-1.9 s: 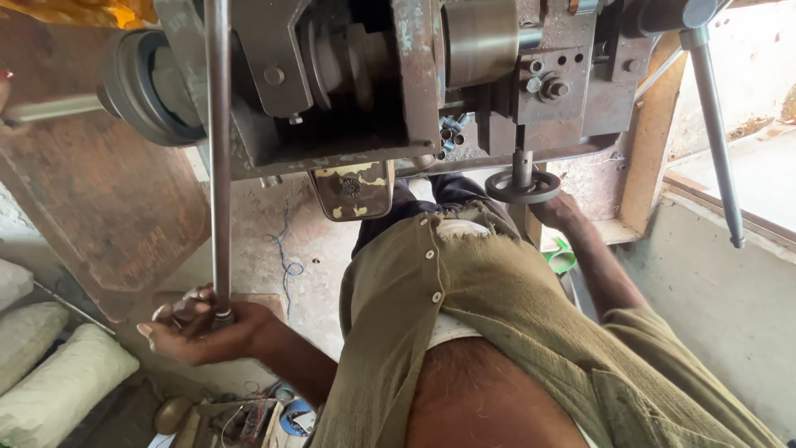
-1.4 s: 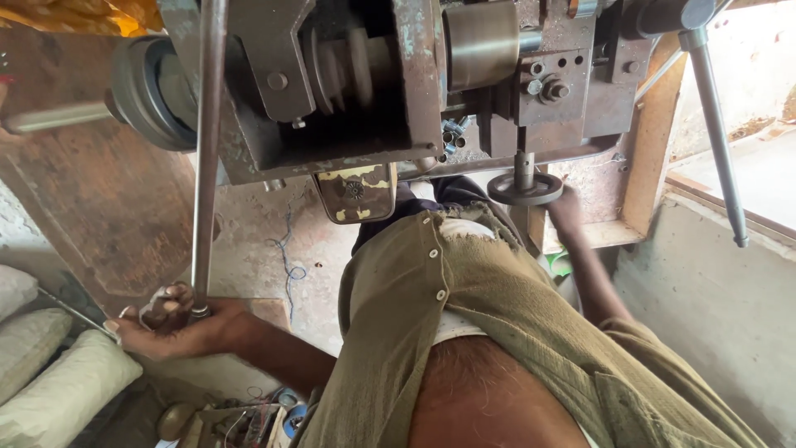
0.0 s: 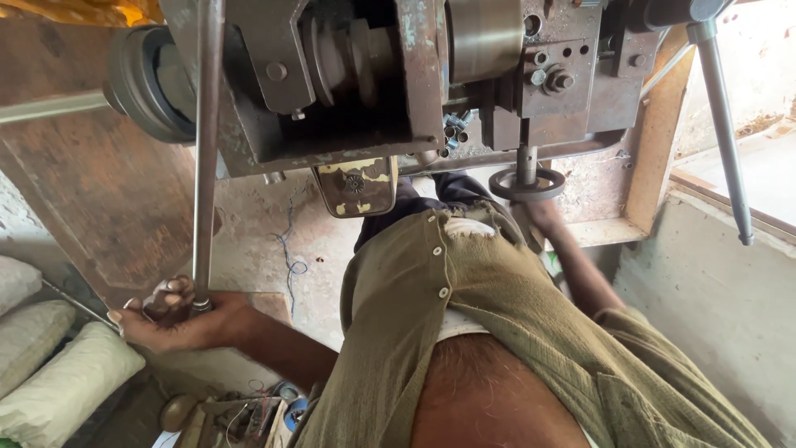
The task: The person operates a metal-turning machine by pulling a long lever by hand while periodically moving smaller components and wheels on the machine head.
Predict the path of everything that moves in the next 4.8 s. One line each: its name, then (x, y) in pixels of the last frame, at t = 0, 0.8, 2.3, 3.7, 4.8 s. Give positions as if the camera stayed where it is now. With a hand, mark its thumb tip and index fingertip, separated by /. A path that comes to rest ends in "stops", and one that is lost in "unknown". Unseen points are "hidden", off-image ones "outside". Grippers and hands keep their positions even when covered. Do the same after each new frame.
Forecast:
left hand: (124, 327)/(123, 296) (126, 329)/(103, 302) (120, 326)/(118, 297) (118, 323)/(126, 292) (133, 319)/(100, 305)
right hand: (513, 183)/(507, 187) (516, 220)/(496, 204) (496, 186)/(497, 187) (584, 179)/(542, 184) (554, 195)/(536, 205)

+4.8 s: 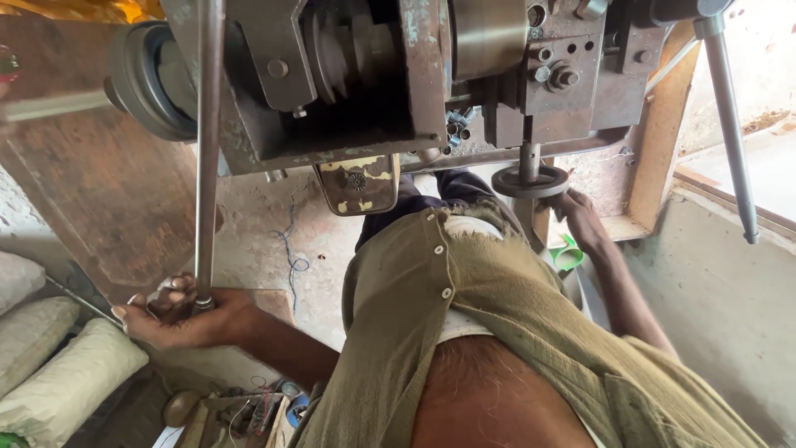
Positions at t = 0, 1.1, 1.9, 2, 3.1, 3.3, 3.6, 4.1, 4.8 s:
left hand: (135, 314)/(103, 301) (120, 321)/(122, 294) (118, 320)/(127, 292) (121, 325)/(122, 296) (133, 319)/(113, 293) (125, 323)/(112, 294) (130, 321)/(115, 297) (128, 321)/(115, 292) (158, 314)/(128, 323)
right hand: (556, 192)/(538, 202) (550, 183)/(529, 194) (545, 183)/(526, 202) (494, 187)/(496, 181) (549, 191)/(543, 171) (499, 191)/(498, 187) (588, 173)/(545, 175) (589, 168)/(545, 184) (508, 196)/(502, 189)

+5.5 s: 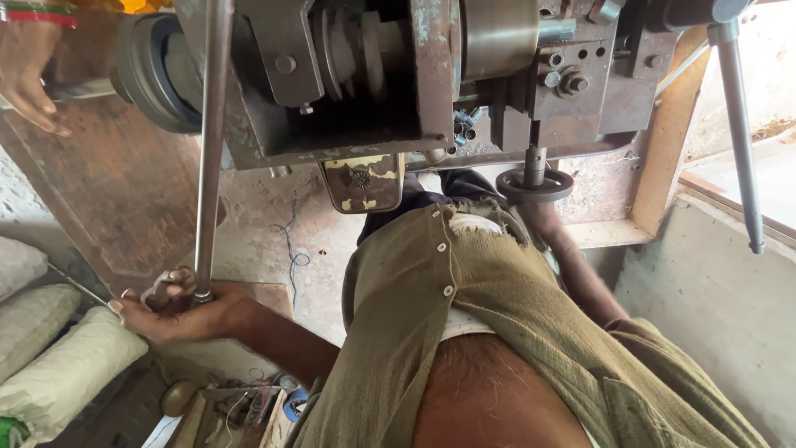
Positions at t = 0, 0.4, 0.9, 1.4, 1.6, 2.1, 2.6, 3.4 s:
left hand: (118, 314)/(127, 287) (127, 315)/(109, 284) (120, 315)/(117, 287) (126, 315)/(124, 284) (156, 305)/(121, 312) (120, 315)/(109, 282) (122, 304)/(98, 284) (133, 296)/(101, 289)
right hand: (514, 180)/(510, 175) (596, 179)/(553, 176) (600, 168)/(556, 192) (555, 182)/(540, 195) (499, 198)/(495, 186) (525, 204)/(505, 210) (576, 179)/(544, 183) (541, 189)/(522, 201)

